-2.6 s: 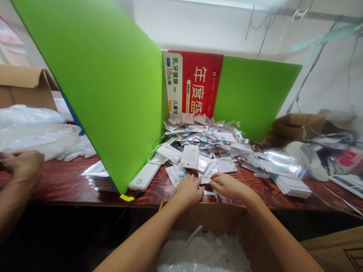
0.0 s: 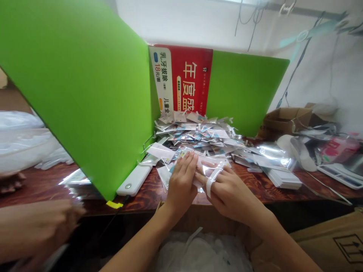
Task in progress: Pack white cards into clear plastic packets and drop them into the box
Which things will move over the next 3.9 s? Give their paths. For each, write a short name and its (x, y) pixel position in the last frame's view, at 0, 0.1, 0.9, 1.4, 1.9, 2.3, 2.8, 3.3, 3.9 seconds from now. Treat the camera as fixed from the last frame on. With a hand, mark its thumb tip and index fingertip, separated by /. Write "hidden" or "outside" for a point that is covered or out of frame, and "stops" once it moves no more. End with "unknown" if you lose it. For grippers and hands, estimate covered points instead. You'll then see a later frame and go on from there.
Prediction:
clear packet with white card: (203, 168) (203, 168) (212, 203) (212, 219) (198, 213) (206, 218) (199, 189) (192, 191) (209, 202)
white adhesive backing strip: (212, 179) (214, 178) (219, 159) hidden hidden hidden (220, 178) hidden hidden
left hand: (189, 176)/(200, 157) (189, 178)/(200, 158) (209, 175)/(210, 163) (215, 184)/(220, 173) (199, 182)/(204, 172) (212, 186)/(220, 177) (196, 167)/(197, 163) (190, 169)/(190, 165) (207, 175)/(206, 169)
right hand: (206, 187)/(190, 175) (207, 187)/(189, 175) (214, 172)/(208, 169) (217, 172)/(214, 176) (207, 172)/(203, 168) (218, 173)/(215, 178) (225, 175)/(224, 177) (196, 205)/(198, 209) (223, 175)/(222, 174)

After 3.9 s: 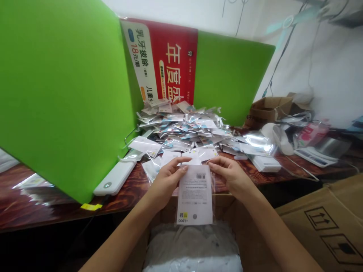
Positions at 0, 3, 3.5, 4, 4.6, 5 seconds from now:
clear packet with white card: (192, 158) (192, 158) (192, 158) (192, 158) (190, 158) (186, 165)
white adhesive backing strip: hidden hidden hidden (202, 175) (190, 177) (198, 175)

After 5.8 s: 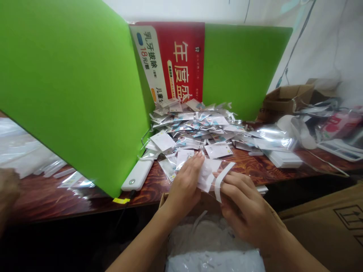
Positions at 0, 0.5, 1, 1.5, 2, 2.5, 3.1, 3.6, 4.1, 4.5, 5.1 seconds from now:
clear packet with white card: (208, 175) (200, 177) (210, 184) (214, 212) (210, 223) (217, 209) (194, 179) (214, 195) (220, 209) (217, 204) (221, 189)
white adhesive backing strip: (221, 178) (214, 180) (232, 191) (228, 167) (241, 167) (251, 167) (206, 221) hidden hidden hidden hidden
left hand: (197, 179)/(207, 158) (187, 185)/(199, 160) (203, 191)/(217, 169) (213, 189)/(222, 171) (212, 190)/(217, 194) (212, 188)/(219, 179) (183, 164)/(180, 159) (206, 172)/(204, 166) (202, 180)/(207, 176) (200, 180)/(205, 181) (204, 172)/(200, 158)
right hand: (224, 198)/(211, 191) (214, 194)/(195, 180) (219, 195)/(199, 183) (221, 187)/(215, 189) (217, 181)/(212, 181) (262, 160)/(257, 163) (209, 216)/(211, 218) (226, 174)/(228, 171) (236, 179)/(233, 175) (230, 179)/(225, 177) (248, 174)/(236, 169)

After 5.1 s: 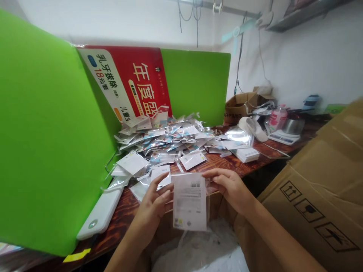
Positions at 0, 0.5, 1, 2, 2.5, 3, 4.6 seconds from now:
clear packet with white card: (189, 202) (184, 197) (179, 202) (175, 196) (175, 192) (181, 195) outside
left hand: (172, 190)/(170, 175) (176, 192)/(166, 172) (175, 198)/(166, 177) (170, 194)/(159, 175) (171, 191)/(153, 174) (174, 194)/(164, 177) (172, 202)/(178, 188)
right hand: (212, 179)/(202, 177) (201, 183)/(200, 176) (188, 186)/(187, 180) (185, 197)/(179, 185) (187, 200)/(182, 181) (190, 180)/(192, 189) outside/(335, 151)

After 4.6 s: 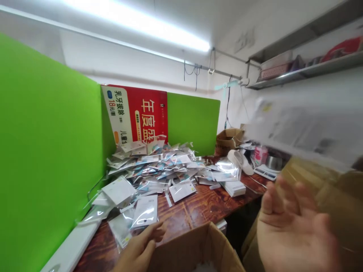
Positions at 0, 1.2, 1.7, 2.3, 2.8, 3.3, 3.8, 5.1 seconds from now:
clear packet with white card: (146, 211) hidden (158, 203) (175, 196) (157, 207) (160, 207) (160, 205) (166, 236)
white adhesive backing strip: hidden hidden hidden hidden (172, 206) (173, 210) hidden (184, 194)
right hand: (299, 208)/(278, 190) (151, 205)/(152, 210) (164, 204)/(165, 201) (184, 195)/(183, 191) (167, 216)/(148, 210) (168, 217)/(149, 214) (162, 208)/(158, 207) (182, 189)/(181, 191)

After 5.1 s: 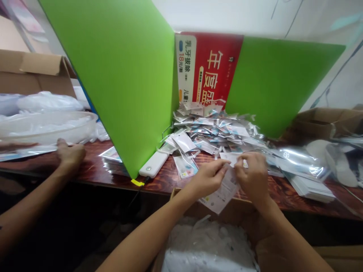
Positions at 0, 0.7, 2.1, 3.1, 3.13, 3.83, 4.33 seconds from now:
clear packet with white card: (221, 189) (214, 174) (225, 186) (236, 181) (236, 181) (259, 184) hidden
white adhesive backing strip: (244, 162) (214, 224) (238, 220) stops
left hand: (225, 168)/(231, 166) (211, 154)/(210, 153) (217, 160)/(218, 161) (232, 187)/(226, 154) (231, 188)/(226, 155) (215, 168)/(214, 161) (211, 177)/(207, 176)
right hand: (245, 157)/(243, 159) (221, 196)/(222, 205) (248, 165)/(241, 166) (244, 167)/(245, 157) (244, 168)/(244, 159) (266, 168)/(265, 176) (356, 160)/(334, 151)

